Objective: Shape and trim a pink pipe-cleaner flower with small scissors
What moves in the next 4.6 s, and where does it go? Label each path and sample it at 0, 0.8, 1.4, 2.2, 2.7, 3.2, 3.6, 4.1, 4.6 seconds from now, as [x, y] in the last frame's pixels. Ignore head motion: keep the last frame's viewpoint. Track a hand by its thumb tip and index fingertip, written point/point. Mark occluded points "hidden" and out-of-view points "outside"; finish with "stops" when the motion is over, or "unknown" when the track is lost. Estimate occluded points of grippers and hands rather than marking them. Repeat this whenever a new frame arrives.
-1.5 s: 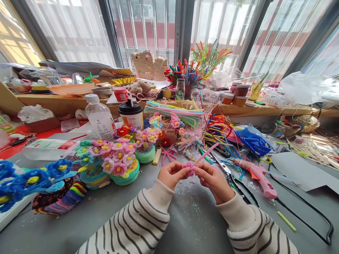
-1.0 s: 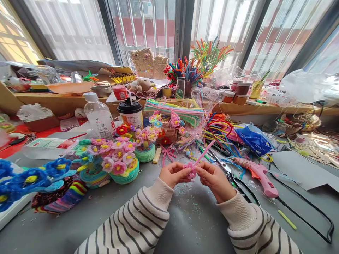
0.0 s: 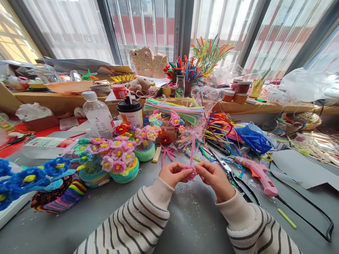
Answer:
pink pipe-cleaner flower: [191, 173] [192, 175] [192, 177] [190, 176] [182, 166] [180, 163] [190, 182] [186, 176] [184, 174]
left hand: [195, 171]/[188, 172] [196, 174]/[190, 175] [196, 177]/[194, 177] [193, 171]/[188, 169] [184, 164]/[180, 161] [185, 162]/[179, 159] [195, 184]/[192, 183] [193, 173]/[189, 175] [191, 171]/[187, 172]
right hand: [196, 165]/[195, 172] [194, 169]/[196, 173] [194, 172]/[193, 177] [193, 171]/[192, 177] [206, 163]/[206, 165] [222, 158]/[221, 156] [212, 159]/[200, 164] [213, 155]/[211, 154] [209, 148]/[209, 149]

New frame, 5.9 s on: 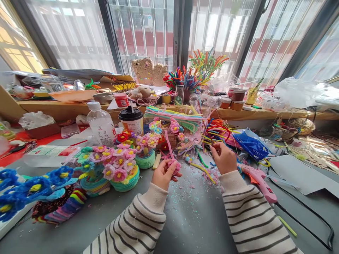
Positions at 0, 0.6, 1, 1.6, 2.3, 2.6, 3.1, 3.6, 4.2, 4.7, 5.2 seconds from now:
pink pipe-cleaner flower: [174, 167] [179, 175] [181, 173] [180, 169] [181, 169] [184, 172] [186, 175] [185, 171] [182, 171] [180, 170] [178, 167]
small metal scissors: [217, 149] [191, 170] [196, 167] [195, 165] [196, 171] [191, 182] [191, 183] [191, 183] [195, 179] [198, 182] [196, 167]
left hand: [178, 162]/[175, 163] [182, 177]/[180, 168] [184, 175]/[181, 167] [185, 171]/[179, 167] [185, 171]/[181, 166] [190, 178]/[187, 173] [191, 175]/[189, 172] [188, 171]/[184, 167] [187, 170]/[183, 167] [186, 170]/[181, 168] [184, 169]/[179, 165]
right hand: [211, 148]/[212, 150] [191, 173]/[191, 174] [194, 170]/[194, 173] [194, 168]/[192, 172] [195, 171]/[199, 179] [191, 176]/[190, 180] [192, 172]/[193, 183] [191, 168]/[191, 180] [197, 180]/[199, 181] [204, 186]/[205, 186] [195, 174]/[197, 177]

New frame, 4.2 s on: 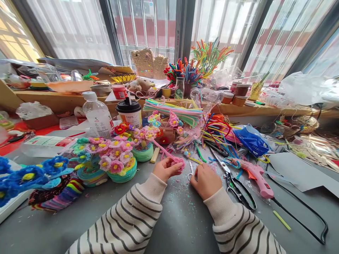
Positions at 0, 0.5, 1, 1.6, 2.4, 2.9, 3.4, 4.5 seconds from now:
pink pipe-cleaner flower: [179, 164] [177, 163] [175, 161] [177, 161] [175, 160] [173, 158] [175, 157] [177, 158]
small metal scissors: [192, 172] [195, 175] [194, 161] [186, 172] stops
left hand: [184, 164]/[181, 160] [184, 163]/[178, 161] [182, 162]/[177, 159] [180, 160]/[178, 159] [180, 159]/[176, 159] [177, 157]/[170, 156] [178, 158]/[174, 155] [178, 160]/[173, 157]
right hand: [194, 174]/[196, 175] [201, 179]/[201, 180] [193, 167]/[194, 171] [182, 180]/[190, 177] [183, 177]/[190, 180] [184, 175]/[191, 180] [181, 179]/[189, 179] [184, 175]/[192, 180]

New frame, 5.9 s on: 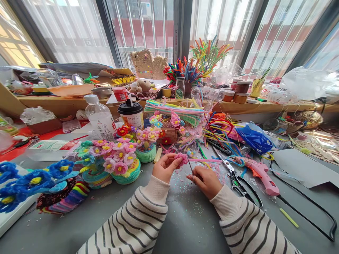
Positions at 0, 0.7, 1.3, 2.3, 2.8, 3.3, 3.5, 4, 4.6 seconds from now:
pink pipe-cleaner flower: [182, 159] [180, 159] [180, 159] [167, 157] [179, 162] [179, 161] stops
small metal scissors: [192, 171] [190, 172] [190, 173] [195, 164] [192, 171] [190, 174] [190, 176] [190, 177] [190, 173]
left hand: [182, 159]/[179, 157] [179, 158]/[179, 154] [179, 157]/[179, 154] [168, 151]/[165, 151] [184, 160]/[179, 157] [183, 159]/[177, 160] [182, 158]/[176, 159] [182, 158]/[176, 161] [180, 157]/[175, 157]
right hand: [188, 175]/[197, 181] [185, 182]/[192, 184] [186, 181]/[193, 184] [197, 164]/[198, 180] [187, 176]/[194, 185] [185, 182]/[194, 188] [184, 184]/[194, 189] [184, 183]/[195, 188] [185, 178]/[193, 187]

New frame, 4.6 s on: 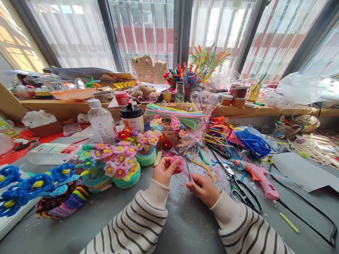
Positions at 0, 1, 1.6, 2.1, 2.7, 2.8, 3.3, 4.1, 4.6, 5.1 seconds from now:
pink pipe-cleaner flower: [177, 164] [181, 168] [179, 164] [179, 163] [179, 162] [179, 162] [190, 173] [188, 168] [181, 162] [182, 163]
small metal scissors: [190, 176] [189, 179] [192, 177] [191, 178] [191, 178] [193, 176] [203, 165] [202, 164] [195, 165] [188, 177]
left hand: [180, 160]/[175, 161] [186, 165]/[179, 167] [182, 162]/[179, 160] [181, 162]/[173, 159] [181, 162]/[172, 159] [181, 163]/[172, 159] [191, 170]/[184, 164] [190, 169]/[189, 167] [183, 164]/[177, 164] [184, 164]/[178, 166]
right hand: [185, 182]/[193, 191] [186, 187]/[192, 193] [186, 181]/[198, 188] [186, 186]/[196, 192] [185, 184]/[198, 189] [187, 180]/[198, 187] [195, 169]/[198, 176] [193, 170]/[196, 177] [193, 178]/[185, 182] [186, 188]/[183, 192]

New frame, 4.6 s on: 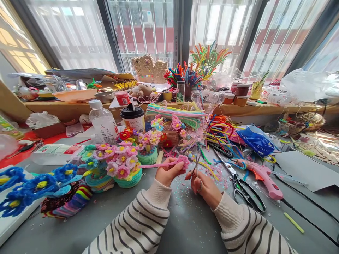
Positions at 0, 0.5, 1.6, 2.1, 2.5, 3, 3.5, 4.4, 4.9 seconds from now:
small metal scissors: [197, 164] [189, 176] [192, 176] stops
right hand: [195, 178]/[186, 182] [188, 188]/[185, 191] [191, 184]/[189, 192] [190, 183]/[193, 193] [189, 181]/[198, 191] [189, 186]/[195, 193] [187, 183]/[201, 190] [190, 179]/[202, 189] [192, 184]/[191, 192]

